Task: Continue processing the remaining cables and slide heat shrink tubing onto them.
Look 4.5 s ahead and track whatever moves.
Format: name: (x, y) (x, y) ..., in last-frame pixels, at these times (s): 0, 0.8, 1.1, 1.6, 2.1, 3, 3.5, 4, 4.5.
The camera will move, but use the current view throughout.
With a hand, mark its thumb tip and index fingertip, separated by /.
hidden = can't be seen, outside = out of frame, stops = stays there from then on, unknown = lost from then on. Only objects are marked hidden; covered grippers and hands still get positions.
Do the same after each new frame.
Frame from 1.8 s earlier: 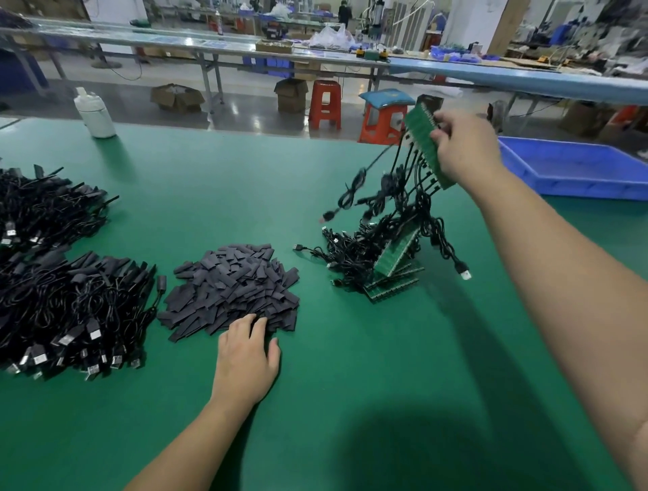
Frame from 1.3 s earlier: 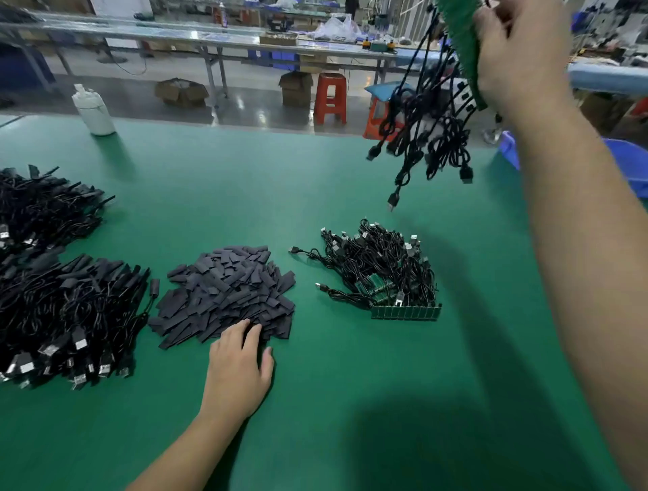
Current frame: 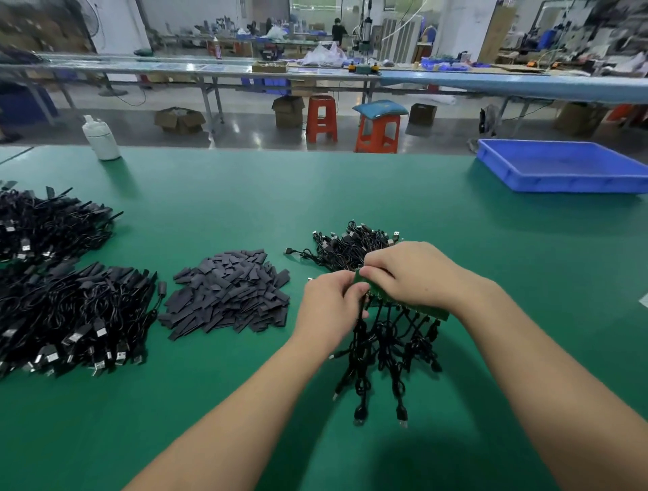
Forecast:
green circuit board strip with black cables: (397, 309) (388, 310) (386, 309) (397, 289) stops
black USB cable with small board: (354, 354) (320, 345) (303, 344) (328, 392) (339, 404) stops
left hand: (360, 282)/(357, 299) (318, 273)/(319, 290) (321, 271)/(318, 290) (302, 307)/(298, 317) (253, 307)/(252, 312) (263, 343)/(274, 338) (269, 355)/(273, 345) stops
right hand: (361, 267)/(384, 278) (374, 264)/(381, 273) (374, 258)/(374, 258) (298, 321)/(291, 327) (296, 335)/(287, 342) (300, 344)/(291, 348) (300, 343)/(291, 351) (297, 345)/(289, 357) (299, 344)/(290, 358)

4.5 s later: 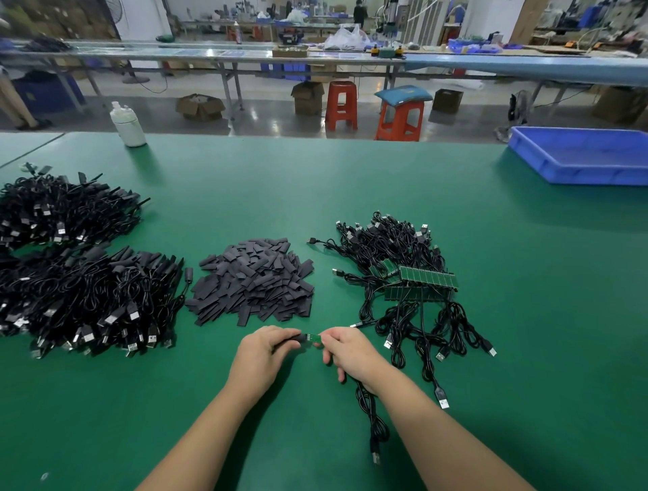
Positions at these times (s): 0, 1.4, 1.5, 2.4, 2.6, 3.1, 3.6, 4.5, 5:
green circuit board strip with black cables: (427, 283) (427, 283) (427, 283) (427, 283) (427, 283) (427, 283) (427, 283) (427, 283) (411, 284)
black USB cable with small board: (364, 398) (365, 399) (365, 399) (368, 400) (369, 400) (369, 399) (369, 398) (296, 352) (93, 283)
dark heat shrink sleeve: (301, 338) (302, 341) (307, 343) (304, 351) (306, 350) (313, 348) (309, 338) (309, 257) hidden
left hand: (296, 344)/(300, 333) (300, 347)/(304, 335) (305, 349)/(309, 337) (304, 351)/(307, 339) (304, 350)/(307, 344) (312, 351)/(313, 346) (302, 342)/(309, 308) (304, 331)/(309, 327) (98, 294)/(92, 298)
right hand: (324, 335)/(315, 348) (322, 337)/(314, 349) (320, 338)/(311, 348) (315, 348)/(308, 354) (315, 346)/(309, 356) (320, 344)/(310, 349) (318, 343)/(311, 345) (325, 285)/(323, 278) (406, 279)/(417, 257)

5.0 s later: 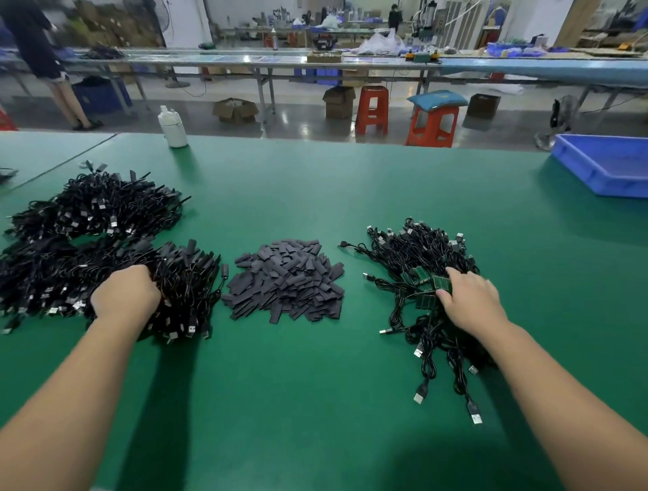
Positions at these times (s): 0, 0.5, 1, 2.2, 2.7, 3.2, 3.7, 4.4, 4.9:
green circuit board strip with black cables: (443, 294) (442, 292) (424, 309) (452, 293) stops
black USB cable with small board: hidden hidden (393, 345) (365, 381) (389, 398) (396, 410) (399, 410) stops
dark heat shrink sleeve: hidden hidden hidden hidden hidden (269, 310) (334, 344) (336, 348) (339, 351)
left hand: (146, 285)/(140, 288) (218, 264)/(222, 254) (402, 295)/(405, 294) (357, 300)/(354, 311) (296, 304)/(294, 310) (275, 309)/(269, 308) (329, 348)/(334, 336) (328, 348)/(337, 335) (322, 350)/(341, 336)
right hand: (439, 288)/(451, 266) (425, 298)/(438, 271) (412, 277)/(409, 278) (349, 310)/(335, 315) (357, 335)/(349, 339) (354, 346)/(344, 353) (355, 343)/(345, 357) (354, 347)/(345, 362) (354, 347)/(345, 363)

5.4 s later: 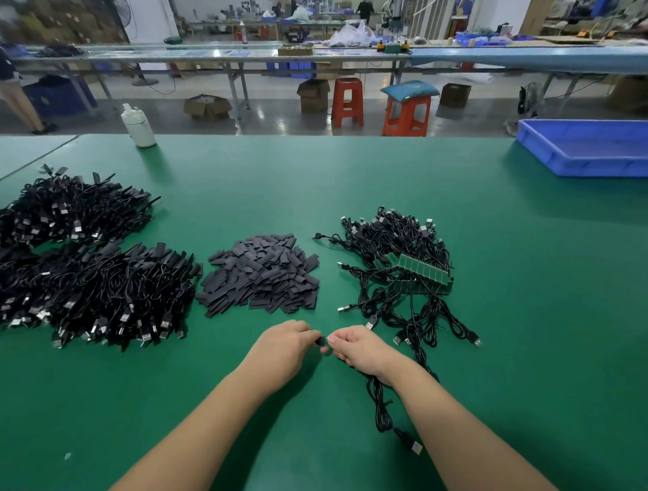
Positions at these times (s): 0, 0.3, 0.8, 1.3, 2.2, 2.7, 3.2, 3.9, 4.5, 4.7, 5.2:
green circuit board strip with black cables: (422, 275) (422, 275) (422, 275) (422, 275) (422, 275) (401, 288) (408, 272) (401, 286) (397, 304) (398, 304) (399, 293)
black USB cable with small board: (378, 393) (378, 391) (377, 390) (377, 392) (362, 370) (240, 290) (144, 276) hidden hidden hidden hidden
black USB cable with small board: hidden hidden hidden hidden hidden hidden hidden hidden (369, 336) (362, 344) (336, 332)
dark heat shrink sleeve: (321, 341) (326, 342) (314, 339) (320, 342) (348, 292) (276, 234) hidden hidden hidden hidden hidden
left hand: (300, 342)/(321, 334) (316, 343)/(330, 334) (315, 341)/(320, 334) (317, 339)/(323, 338) (334, 327)/(324, 307) (246, 281)/(246, 278) (159, 283)/(142, 270) (185, 285)/(175, 258) (379, 290)/(370, 304) (375, 289)/(369, 304) (336, 272)/(339, 288)
right hand: (328, 336)/(321, 353) (329, 335)/(328, 354) (325, 340)/(323, 358) (327, 339)/(323, 355) (348, 306)/(335, 310) (396, 268)/(402, 249) (397, 272)/(411, 262) (398, 268)/(403, 279) (383, 274)/(383, 280) (380, 270)/(379, 277) (391, 260)/(391, 263)

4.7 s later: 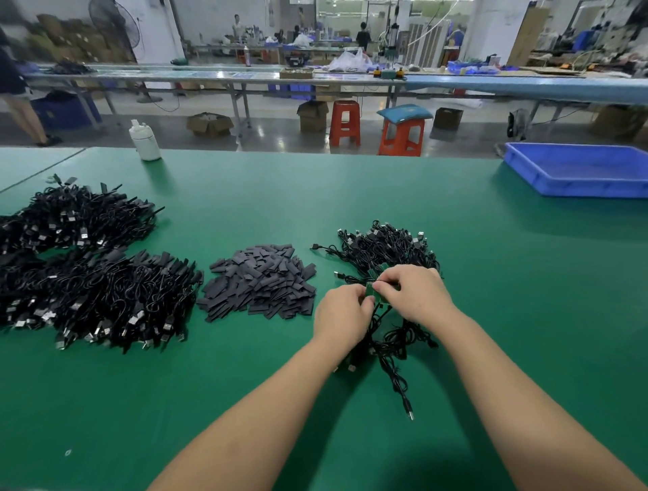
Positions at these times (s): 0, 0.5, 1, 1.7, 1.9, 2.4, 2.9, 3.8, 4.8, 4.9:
green circuit board strip with black cables: (390, 309) (391, 299) (399, 287) stops
black USB cable with small board: (356, 346) (331, 334) (341, 326) (344, 383) (343, 395) (345, 397) stops
dark heat shrink sleeve: hidden hidden hidden hidden hidden (251, 320) (294, 346) (296, 349) (294, 355) (294, 354)
left hand: (369, 295)/(363, 309) (332, 278)/(335, 293) (321, 284)/(319, 292) (301, 308)/(300, 313) (263, 315)/(259, 306) (260, 319)/(253, 317) (288, 343)/(291, 337) (292, 351)/(297, 344) (292, 364)/(296, 348) (293, 362)/(295, 348)
right hand: (373, 276)/(372, 284) (384, 268)/(384, 271) (355, 271)/(335, 286) (321, 325)/(312, 337) (320, 333)/(313, 347) (314, 338)/(310, 352) (318, 339)/(310, 350) (318, 347)/(310, 344) (310, 348)/(302, 347) (310, 348)/(302, 346)

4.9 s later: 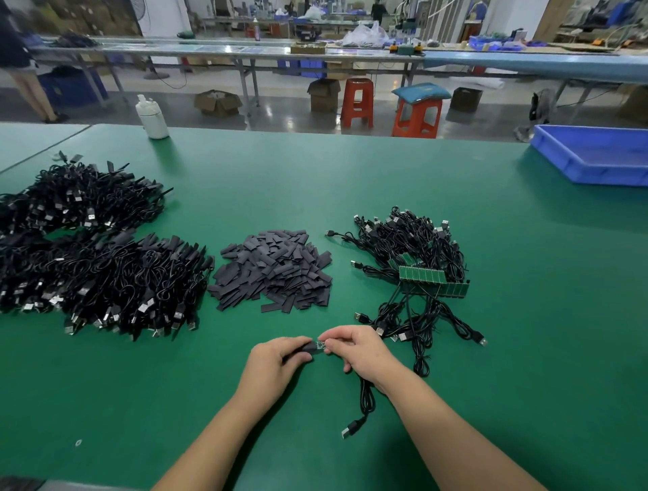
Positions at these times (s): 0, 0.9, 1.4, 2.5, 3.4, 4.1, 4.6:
green circuit board strip with black cables: (421, 280) (421, 280) (421, 280) (409, 300) (414, 281) (410, 289) (411, 290)
black USB cable with small board: (367, 397) (366, 396) (365, 396) (194, 256) (191, 302) hidden hidden
dark heat shrink sleeve: (310, 347) (328, 341) (335, 337) (211, 216) (215, 261) (212, 259) (199, 252)
pile of sleeved black USB cables: (113, 283) (113, 283) (113, 283) (113, 283) (113, 283) (109, 280) (102, 275)
left hand: (309, 355)/(311, 341) (326, 343)/(332, 333) (324, 342)/(328, 332) (192, 266)/(184, 250) (177, 285)/(176, 291) (184, 300)/(188, 262) (168, 292)/(174, 256)
right hand: (326, 341)/(318, 340) (336, 340)/(319, 336) (335, 340)/(318, 328) (400, 274)/(402, 253) (412, 266)/(415, 260) (411, 275)/(410, 271) (410, 278)/(407, 275)

